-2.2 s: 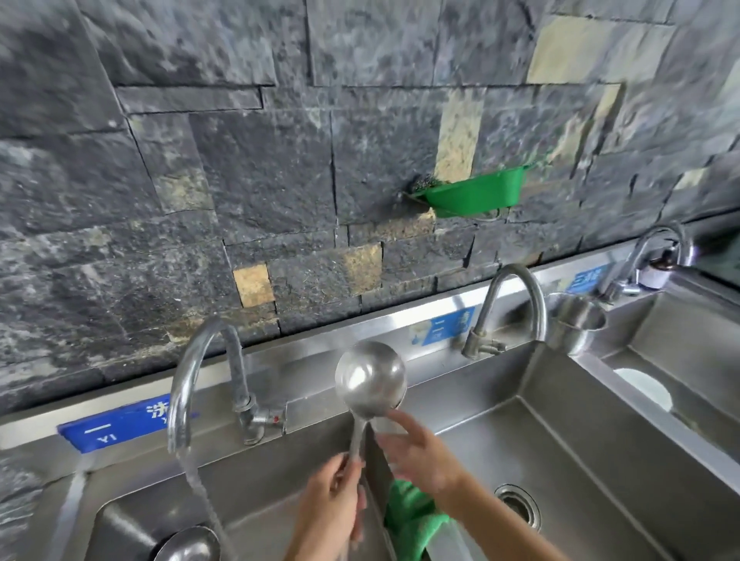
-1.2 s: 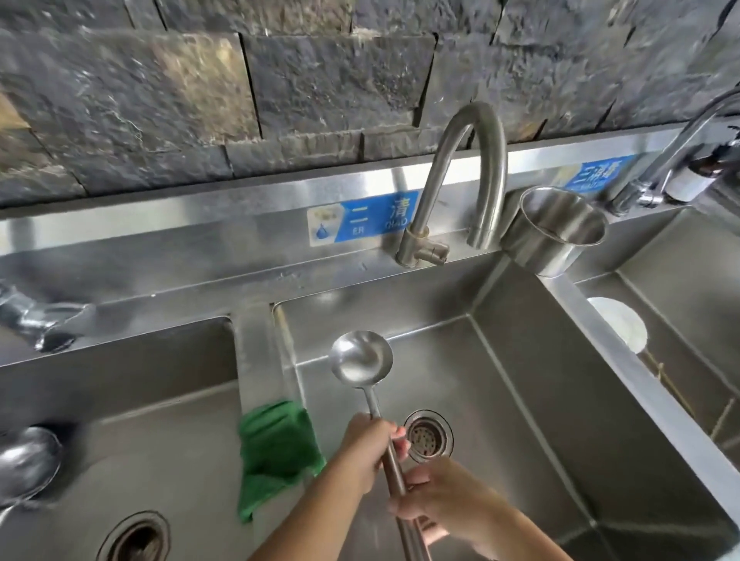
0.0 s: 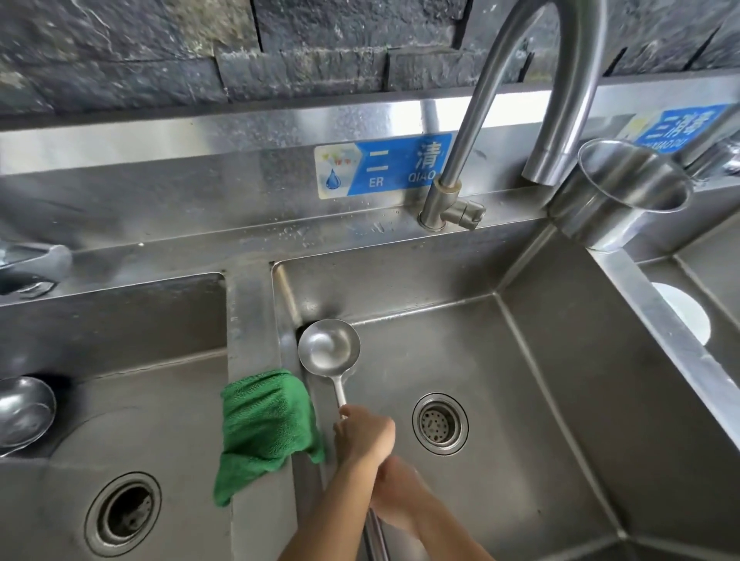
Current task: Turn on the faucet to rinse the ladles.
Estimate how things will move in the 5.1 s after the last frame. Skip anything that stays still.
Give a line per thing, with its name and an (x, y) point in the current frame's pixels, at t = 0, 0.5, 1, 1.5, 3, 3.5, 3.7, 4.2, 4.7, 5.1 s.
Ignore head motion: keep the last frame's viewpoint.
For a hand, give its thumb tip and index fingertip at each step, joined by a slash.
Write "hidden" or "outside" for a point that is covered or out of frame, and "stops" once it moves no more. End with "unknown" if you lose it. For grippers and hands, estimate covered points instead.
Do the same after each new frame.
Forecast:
steel ladle with wooden handle: (346, 416) (329, 467) hidden hidden hidden hidden hidden hidden hidden hidden
steel ladle with wooden handle: (21, 416) (21, 416) (21, 416) outside outside outside outside outside outside outside
left hand: (370, 427)/(352, 419) (334, 348)/(347, 341) outside outside outside outside outside outside outside outside
right hand: (362, 486)/(362, 492) (322, 368)/(313, 377) (48, 413)/(30, 420) (32, 435)/(8, 442) outside/(4, 455) outside/(4, 466) outside/(7, 487) outside outside outside

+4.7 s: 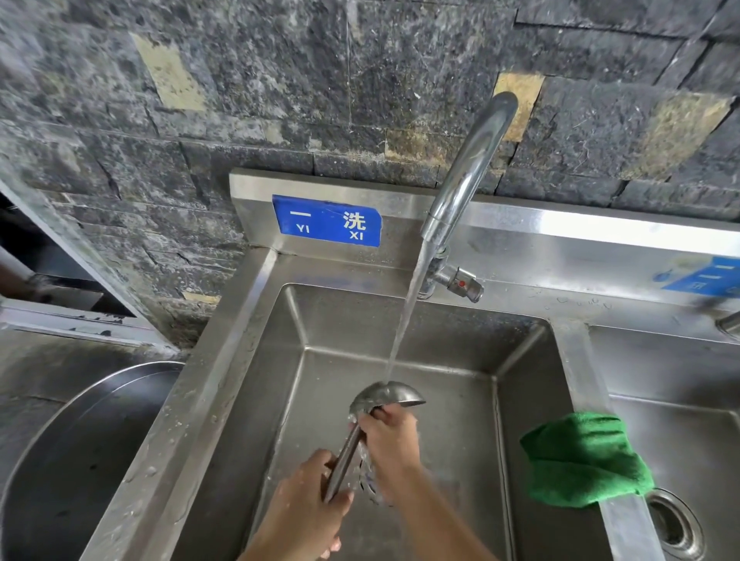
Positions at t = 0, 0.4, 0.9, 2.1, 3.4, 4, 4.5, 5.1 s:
steel ladle with wooden handle: (347, 453) (360, 443) (376, 432) (348, 423) (350, 359) (344, 382) (458, 364) (561, 369)
left hand: (354, 490)/(344, 470) (364, 449)/(360, 477) (376, 443)/(362, 469) (345, 444)/(341, 470) (414, 361)/(364, 372) (450, 353)/(407, 368) (427, 376)/(374, 374) (393, 357)/(386, 355)
right hand: (364, 424)/(359, 425) (369, 413)/(356, 410) (373, 369)/(372, 391) (364, 350)/(361, 377) (506, 380)/(508, 374) (507, 362)/(513, 348) (584, 416)/(602, 418) unknown

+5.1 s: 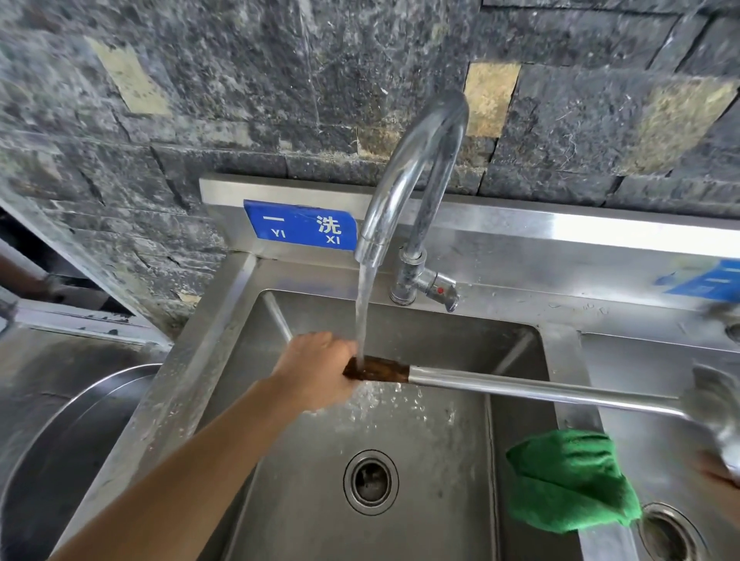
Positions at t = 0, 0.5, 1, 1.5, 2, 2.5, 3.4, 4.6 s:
steel ladle with wooden handle: (532, 390) (543, 391) (430, 380) (347, 376) (276, 399) (208, 427) (327, 413) hidden
left hand: (363, 370)/(356, 368) (397, 372)/(387, 362) (330, 370)/(329, 365) (286, 387)/(276, 380) (200, 419)/(190, 410) (124, 464)/(133, 420) (236, 467)/(206, 466) unknown

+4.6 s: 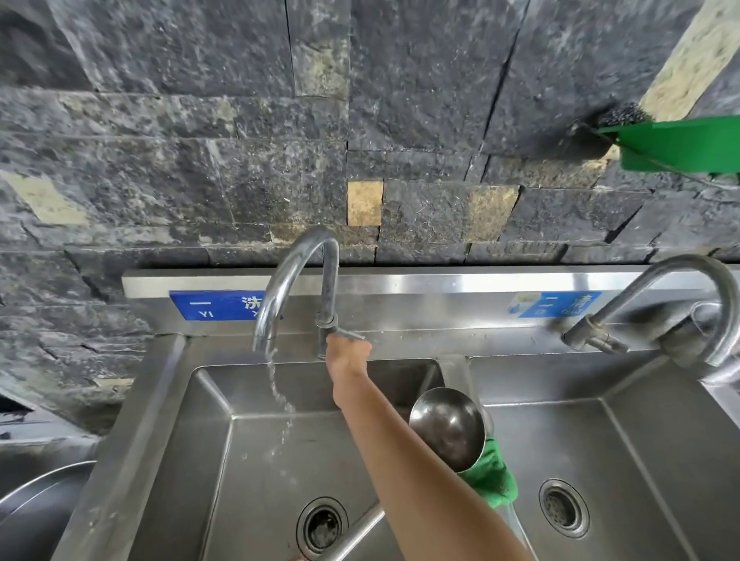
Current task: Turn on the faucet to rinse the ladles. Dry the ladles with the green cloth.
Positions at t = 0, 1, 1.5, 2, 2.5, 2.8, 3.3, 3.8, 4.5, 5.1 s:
steel ladle with wooden handle: hidden hidden (396, 515) (390, 529) (414, 508) (398, 532) (393, 537) (391, 534) (394, 533) (367, 519)
green cloth: (491, 477) (491, 477) (470, 476) (479, 470) (447, 389) (420, 431) (422, 436) (415, 455) (414, 450) (518, 413)

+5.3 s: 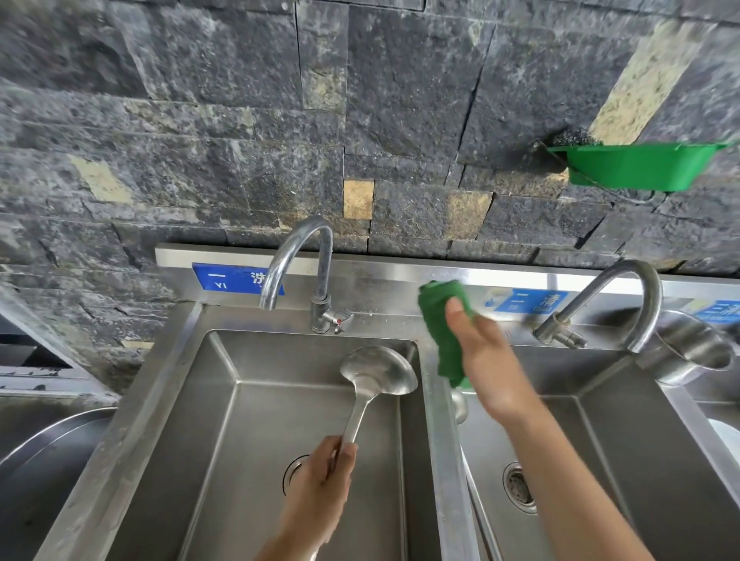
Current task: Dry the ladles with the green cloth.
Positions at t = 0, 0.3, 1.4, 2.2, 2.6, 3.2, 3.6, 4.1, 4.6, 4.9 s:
steel ladle with wooden handle: (348, 440) (355, 443) (346, 436) (360, 401) (396, 340) (452, 220) (473, 217) (459, 172) (440, 229) (361, 152)
green cloth: (445, 327) (365, 398) (398, 368) (410, 331) (419, 282) (482, 182) (570, 27) (461, 175) (453, 289) (614, 428)
left hand: (351, 446)/(356, 460) (355, 456)/(362, 465) (342, 460)/(347, 466) (366, 404)/(358, 422) (417, 298)/(421, 314) (463, 247)/(442, 258) (481, 264)/(454, 283) (465, 168)/(429, 257) outside/(422, 33) outside
right hand: (448, 299)/(430, 329) (363, 372)/(352, 349) (363, 331)/(358, 335) (400, 284)/(396, 283) (435, 252)/(415, 267) (484, 128)/(468, 153) outside (454, 91)/(438, 116) (423, 191)/(410, 179) (534, 364)/(535, 345)

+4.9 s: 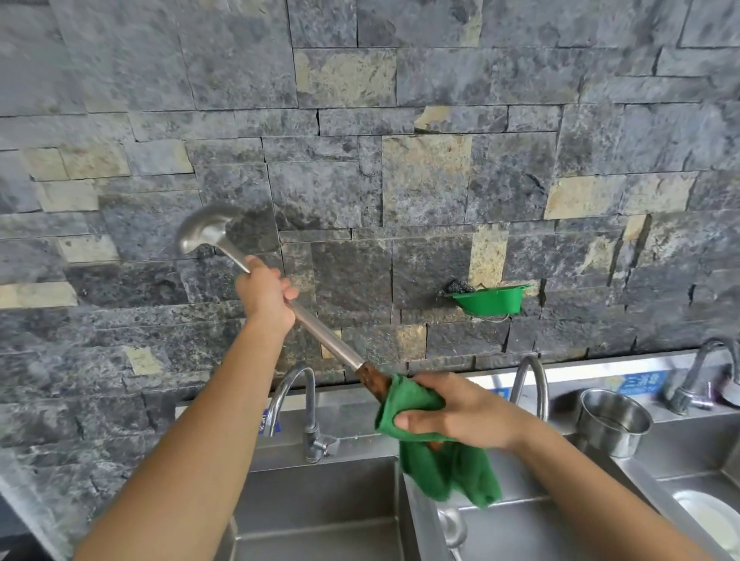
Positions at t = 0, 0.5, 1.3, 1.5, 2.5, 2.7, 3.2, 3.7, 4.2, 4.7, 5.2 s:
steel ladle with wooden handle: (318, 330) (327, 342) (404, 383) (444, 391) (417, 360) (417, 398) (491, 534) (536, 462) (586, 518) outside outside
green cloth: (439, 445) (412, 409) (427, 445) (428, 403) (461, 421) (537, 437) (573, 442) (603, 532) outside outside outside
left hand: (258, 259)/(272, 267) (262, 292)/(281, 297) (375, 344)/(400, 358) (398, 365)/(402, 356) (421, 391)/(418, 421) (405, 432)/(402, 458) outside (542, 488)/(555, 489) (541, 481)/(552, 483) (570, 555)/(572, 560) outside
right hand: (398, 420)/(401, 412) (398, 412)/(409, 388) (401, 395)/(397, 379) (407, 383)/(407, 377) (458, 387)/(459, 394) (540, 381)/(534, 390) (570, 392)/(564, 404) (586, 515)/(578, 522) outside outside outside

